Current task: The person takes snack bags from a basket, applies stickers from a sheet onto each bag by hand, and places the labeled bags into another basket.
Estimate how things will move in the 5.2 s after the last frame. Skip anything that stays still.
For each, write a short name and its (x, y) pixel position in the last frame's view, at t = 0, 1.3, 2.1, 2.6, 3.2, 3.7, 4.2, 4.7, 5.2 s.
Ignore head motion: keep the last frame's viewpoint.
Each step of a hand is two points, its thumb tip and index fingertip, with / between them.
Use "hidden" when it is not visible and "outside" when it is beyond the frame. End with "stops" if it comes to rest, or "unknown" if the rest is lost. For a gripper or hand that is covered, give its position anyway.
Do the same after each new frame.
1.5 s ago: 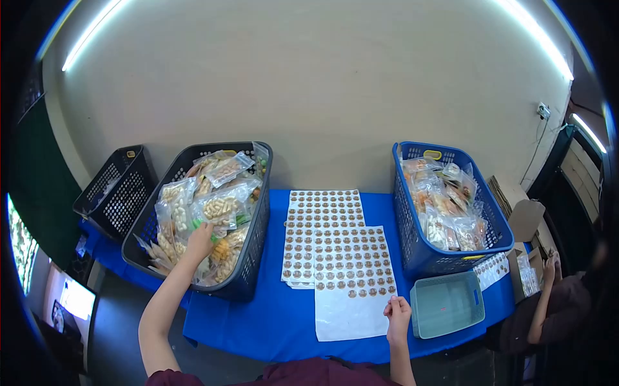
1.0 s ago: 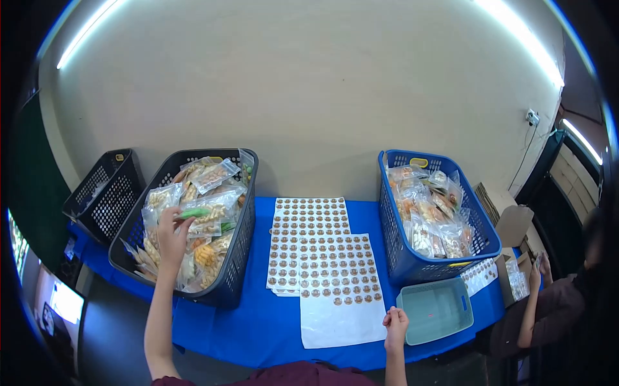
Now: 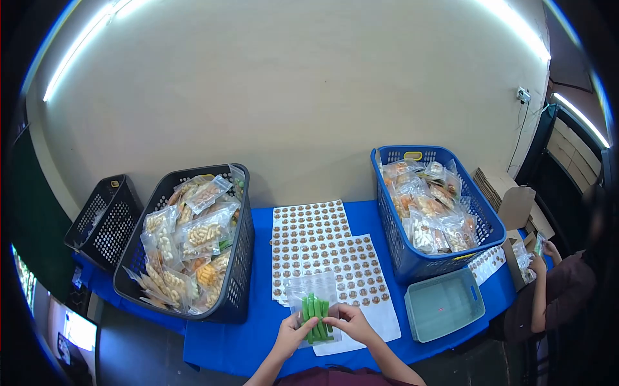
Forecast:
clear bag of green stick snacks: (314, 311) (279, 308) (287, 312) (304, 313) (318, 315) (316, 317) (315, 316) (307, 312) (312, 316)
round brown sticker: hidden (345, 306) (345, 307) (337, 314) (321, 319) (319, 322) (320, 321) (326, 319) (318, 322)
left hand: (315, 321)/(316, 312) (282, 314)/(282, 307) (291, 320)/(291, 314) (294, 314)/(305, 315) (306, 314)/(320, 318) (306, 315)/(318, 318) (315, 322)/(318, 319) (299, 311)/(312, 313) (304, 318)/(315, 317)
right hand: (327, 319)/(328, 319) (347, 314)/(348, 303) (345, 308)/(347, 303) (341, 309)/(338, 305) (324, 320)/(330, 305) (322, 324)/(328, 308) (323, 322)/(328, 308) (330, 320)/(336, 304) (322, 322)/(327, 309)

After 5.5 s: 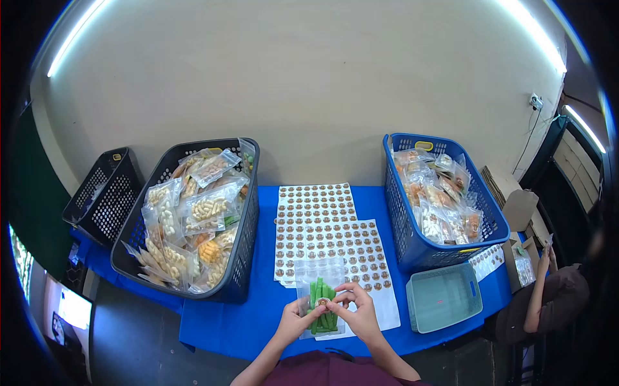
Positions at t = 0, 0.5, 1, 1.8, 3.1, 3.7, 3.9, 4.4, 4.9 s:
clear bag of green stick snacks: (322, 298) (309, 293) (317, 296) (333, 298) (412, 271) (426, 277) (430, 280) (429, 288) (443, 289)
round brown sticker: (323, 304) (311, 299) (318, 304) (334, 306) (411, 276) (427, 282) (431, 285) (430, 293) (443, 292)
left hand: (322, 307)/(324, 301) (310, 302)/(313, 294) (310, 298)/(318, 299) (330, 303)/(332, 297) (403, 281)/(398, 280) (421, 287)/(417, 286) (428, 289)/(423, 289) (425, 295)/(421, 297) (440, 291)/(437, 290)
right hand: (330, 305)/(336, 293) (342, 295)/(354, 282) (326, 309)/(328, 293) (339, 303)/(340, 296) (418, 279)/(417, 269) (436, 285)/(431, 277) (440, 286)/(437, 278) (437, 290)/(432, 289) (450, 288)/(447, 290)

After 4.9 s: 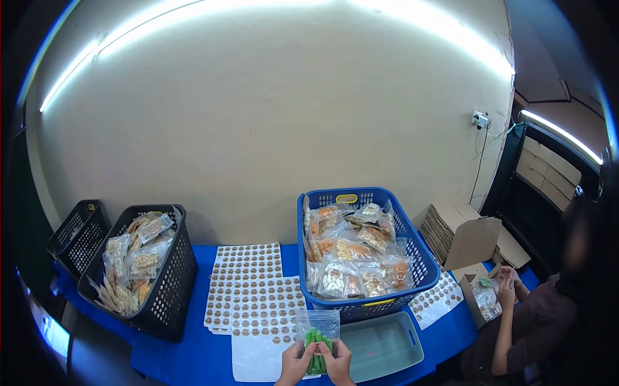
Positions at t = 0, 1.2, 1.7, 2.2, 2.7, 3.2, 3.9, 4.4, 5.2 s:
clear bag of green stick snacks: (317, 344) (305, 334) (303, 347) (282, 334) (283, 333) (266, 327) (292, 366) (305, 337) (264, 336)
round brown sticker: (317, 346) (301, 342) hidden hidden hidden hidden hidden hidden (270, 335)
left hand: (313, 346)/(315, 344) (287, 321)/(292, 323) (306, 335)/(304, 335) (279, 315)/(278, 319) (281, 313)/(279, 317) (265, 304)/(267, 309) (313, 344)/(319, 342) (308, 321)/(307, 323) (246, 305)/(253, 310)
right hand: (322, 344)/(322, 346) (315, 344)/(317, 335) (312, 337)/(316, 338) (298, 339)/(303, 340) (301, 345)/(309, 347) (312, 340)/(316, 324) (307, 354)/(306, 347) (314, 329)/(319, 329) (313, 344)/(299, 351)

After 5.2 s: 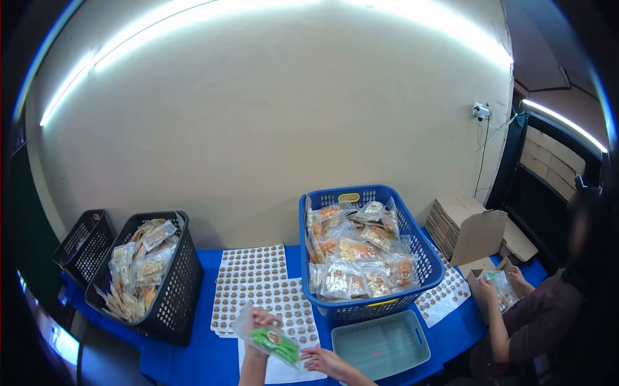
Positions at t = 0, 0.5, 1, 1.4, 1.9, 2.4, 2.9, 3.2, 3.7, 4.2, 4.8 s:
clear bag of green stick snacks: (268, 339) (307, 325) (395, 271) stops
clear bag of cream-colored puffs: (152, 266) (152, 266) (152, 266) (152, 266) (152, 266) (152, 266) (154, 265) (161, 268) (130, 271) (182, 331) (194, 333)
round brown sticker: (274, 338) (310, 328) (398, 269) stops
left hand: (248, 309)/(254, 314) (310, 338)/(313, 330) (272, 347)/(274, 340) (226, 347)/(228, 343) (133, 297)/(135, 294) (131, 299)/(129, 294) (148, 274)/(144, 259) (155, 282)/(142, 259) (111, 280)/(136, 278) (159, 329)/(185, 336) (177, 336)/(187, 332)
right hand: (316, 346)/(303, 353) (328, 350)/(323, 350) (382, 302)/(375, 304) (339, 337)/(343, 346) (290, 377)/(303, 365) (284, 381)/(297, 377) (286, 375)/(294, 374) (286, 375)/(295, 375) (285, 375)/(294, 374) (275, 352)/(284, 342) (278, 351)/(284, 340)

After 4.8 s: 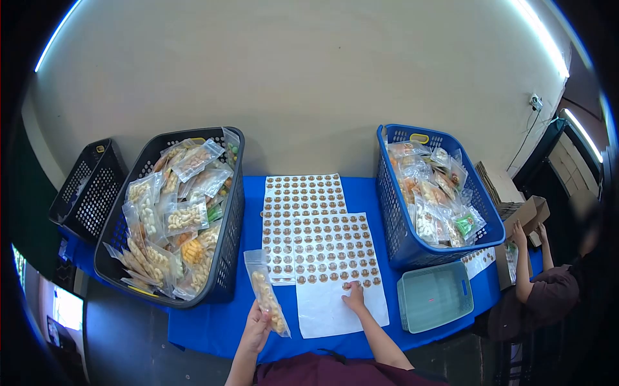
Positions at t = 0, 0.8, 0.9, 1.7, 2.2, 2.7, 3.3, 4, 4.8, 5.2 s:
clear bag of cream-colored puffs: (266, 294) (262, 291) (264, 289) (278, 295) (292, 293) (299, 298) (304, 299) (306, 296) (330, 305) (344, 299)
round brown sticker: (346, 286) (346, 289) (346, 286) (344, 295) (346, 283) (307, 308) (310, 309) (310, 304) (335, 311) (355, 311)
left hand: (265, 312)/(269, 298) (258, 305)/(266, 295) (262, 306)/(268, 295) (281, 315)/(276, 299) (293, 313)/(293, 301) (304, 317)/(300, 299) (313, 320)/(308, 302) (308, 313)/(309, 300) (338, 326)/(334, 309) (353, 314)/(348, 306)
right hand: (342, 299)/(348, 285) (344, 299)/(349, 291) (343, 300)/(349, 292) (341, 303)/(347, 294) (349, 286)/(348, 283) (318, 311)/(327, 298) (319, 312)/(330, 298) (318, 311)/(326, 301) (340, 310)/(337, 302) (362, 319)/(358, 305)

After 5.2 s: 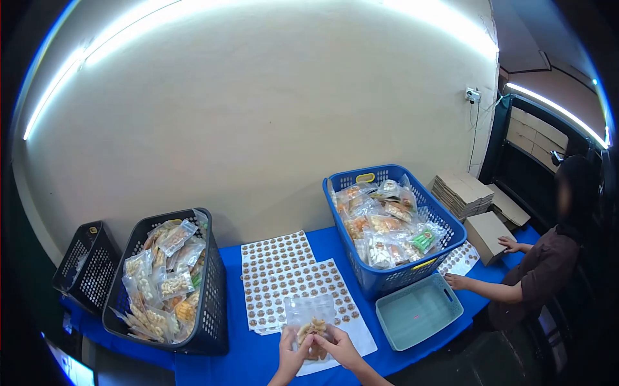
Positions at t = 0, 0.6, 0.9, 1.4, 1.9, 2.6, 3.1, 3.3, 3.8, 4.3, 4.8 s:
clear bag of cream-colored puffs: (311, 330) (352, 314) (379, 312) (385, 311) (392, 310) (414, 309) (414, 315) (409, 318) (413, 318) (419, 312) (405, 317)
round brown sticker: (312, 334) (355, 318) (381, 316) (386, 314) (394, 312) (415, 311) (415, 315) (414, 317) (413, 322) (420, 314) (406, 320)
left hand: (310, 336)/(306, 331) (351, 310)/(345, 314) (378, 321)/(370, 319) (382, 316)/(379, 317) (393, 315)/(386, 312) (412, 321)/(406, 315) (410, 314)/(409, 315) (405, 318)/(403, 320) (404, 316)/(402, 317) (419, 317)/(415, 314) (401, 316)/(398, 319)
right hand: (315, 338)/(313, 328) (358, 326)/(356, 316) (384, 318)/(378, 312) (390, 319)/(385, 311) (397, 316)/(392, 311) (419, 306)/(413, 303) (422, 309)/(414, 308) (413, 321)/(410, 316) (421, 320)/(417, 312) (424, 311)/(418, 306) (411, 324)/(405, 314)

